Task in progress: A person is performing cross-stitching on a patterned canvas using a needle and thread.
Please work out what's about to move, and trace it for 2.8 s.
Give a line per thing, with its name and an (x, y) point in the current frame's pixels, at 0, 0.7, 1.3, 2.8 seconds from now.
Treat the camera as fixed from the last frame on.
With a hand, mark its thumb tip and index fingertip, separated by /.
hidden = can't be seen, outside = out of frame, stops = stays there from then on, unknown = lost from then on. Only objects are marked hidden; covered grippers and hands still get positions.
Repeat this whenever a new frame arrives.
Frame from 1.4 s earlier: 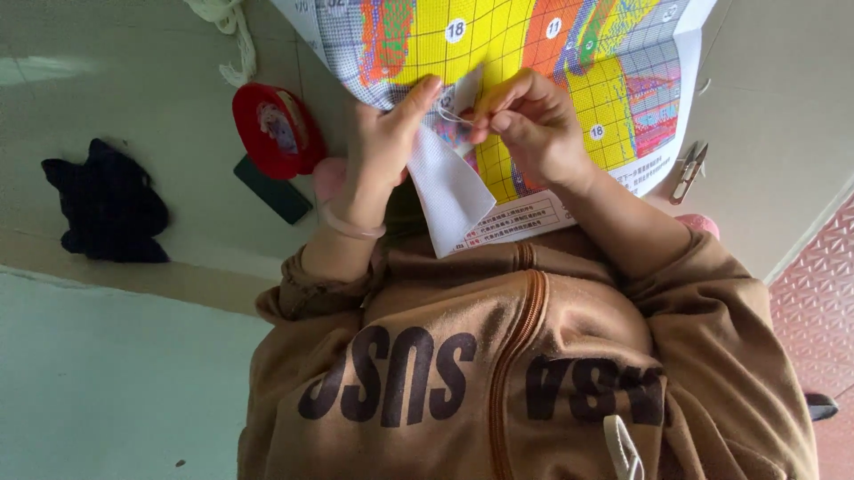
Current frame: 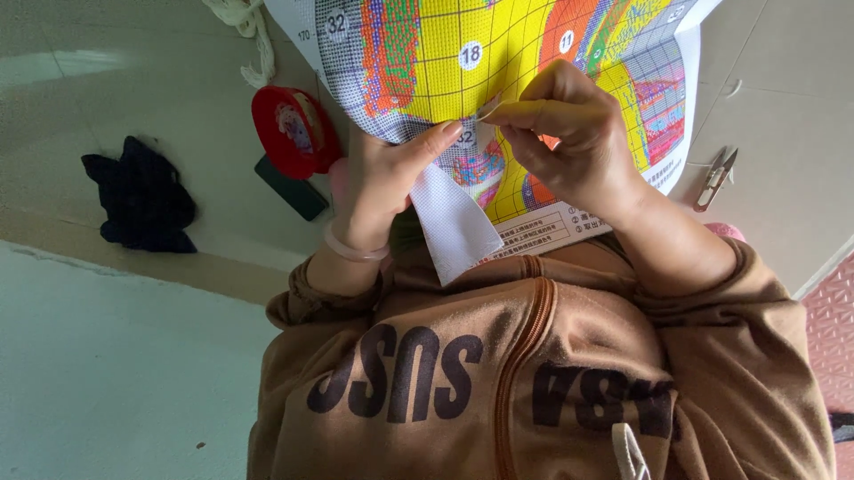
left hand: (456, 131)/(418, 77) (465, 118)/(445, 63) (466, 116)/(455, 75) (492, 124)/(463, 73)
right hand: (506, 124)/(489, 114) (502, 108)/(497, 109) (499, 92)/(494, 102) (487, 125)/(484, 116)

